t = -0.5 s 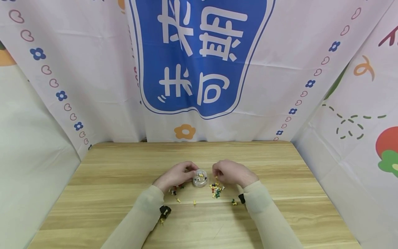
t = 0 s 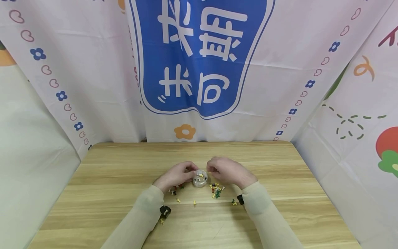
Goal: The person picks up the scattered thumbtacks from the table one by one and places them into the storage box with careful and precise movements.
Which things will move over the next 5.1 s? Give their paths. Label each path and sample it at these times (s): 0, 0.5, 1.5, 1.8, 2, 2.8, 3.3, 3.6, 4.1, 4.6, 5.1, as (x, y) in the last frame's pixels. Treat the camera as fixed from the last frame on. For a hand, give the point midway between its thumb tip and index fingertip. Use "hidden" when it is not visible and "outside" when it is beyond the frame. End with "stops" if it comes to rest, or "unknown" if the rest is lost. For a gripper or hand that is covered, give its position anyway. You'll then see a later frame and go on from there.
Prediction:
white thumbtack: hidden hidden hidden hidden (216, 184) (216, 178) (211, 173) (206, 174) (201, 176) hidden hidden
right hand: (205, 173) (198, 175) (208, 179) (211, 182) (212, 184) (213, 177) (208, 172) (202, 175) (198, 179) (202, 179) (212, 183)

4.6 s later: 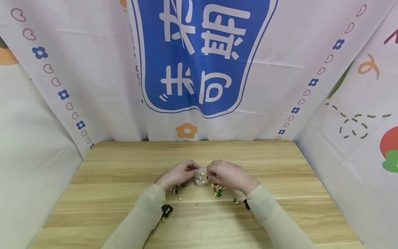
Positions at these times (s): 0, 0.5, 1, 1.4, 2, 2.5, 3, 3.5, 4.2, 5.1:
yellow thumbtack: hidden hidden (219, 185) (220, 185) (219, 182) (213, 176) (209, 172) (206, 173) hidden hidden
right hand: (204, 178) (213, 182) (220, 185) (220, 187) (216, 182) (210, 175) (206, 171) (205, 176) (209, 176) (222, 187)

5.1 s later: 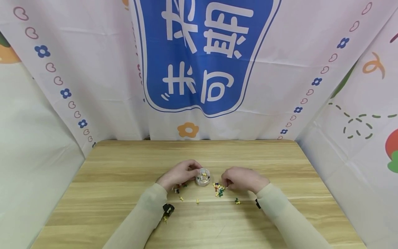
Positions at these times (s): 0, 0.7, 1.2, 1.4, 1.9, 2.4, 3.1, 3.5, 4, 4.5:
white thumbtack: (226, 187) (216, 176) (209, 170) (206, 170) (204, 174) hidden hidden hidden hidden hidden
dark thumbtack: hidden hidden hidden hidden hidden hidden (217, 184) (216, 182) (217, 182) (215, 175)
right hand: (223, 187) (213, 176) (205, 169) (202, 171) (200, 174) (209, 171) (212, 180) (211, 183) (212, 182) (211, 175)

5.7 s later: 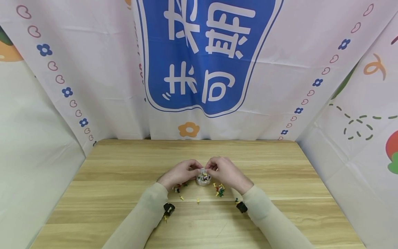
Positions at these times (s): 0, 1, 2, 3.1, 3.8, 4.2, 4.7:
yellow thumbtack: hidden (221, 185) (220, 184) (206, 174) hidden hidden hidden
right hand: (201, 171) (214, 178) (216, 184) (203, 175) (208, 176) (218, 180) (225, 188)

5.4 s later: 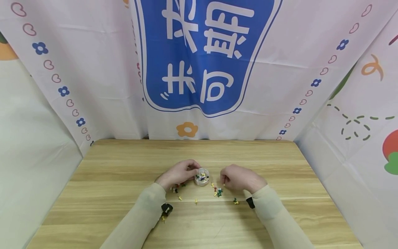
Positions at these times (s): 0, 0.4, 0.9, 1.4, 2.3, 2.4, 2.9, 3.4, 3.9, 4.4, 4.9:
yellow thumbtack: (224, 185) (218, 178) (208, 173) (204, 174) hidden hidden hidden hidden hidden hidden hidden
white thumbtack: hidden hidden hidden hidden (219, 189) (219, 189) (219, 188) (218, 188) (216, 180) (209, 175) (205, 175)
right hand: (221, 183) (215, 177) (205, 174) (200, 176) (213, 182) (213, 184) (215, 187) (216, 188) (212, 179) (205, 175) (202, 177)

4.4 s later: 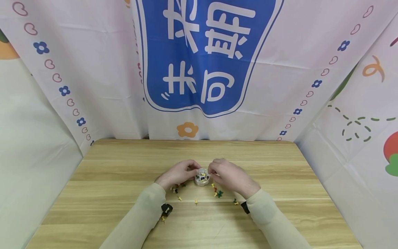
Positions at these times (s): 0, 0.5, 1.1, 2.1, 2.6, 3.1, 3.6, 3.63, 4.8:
green thumbtack: hidden hidden (221, 193) (220, 192) (220, 191) (220, 186) (212, 178) (211, 177) hidden
right hand: (205, 175) (202, 177) (205, 176) (215, 188) (219, 190) (217, 184) (209, 176) stops

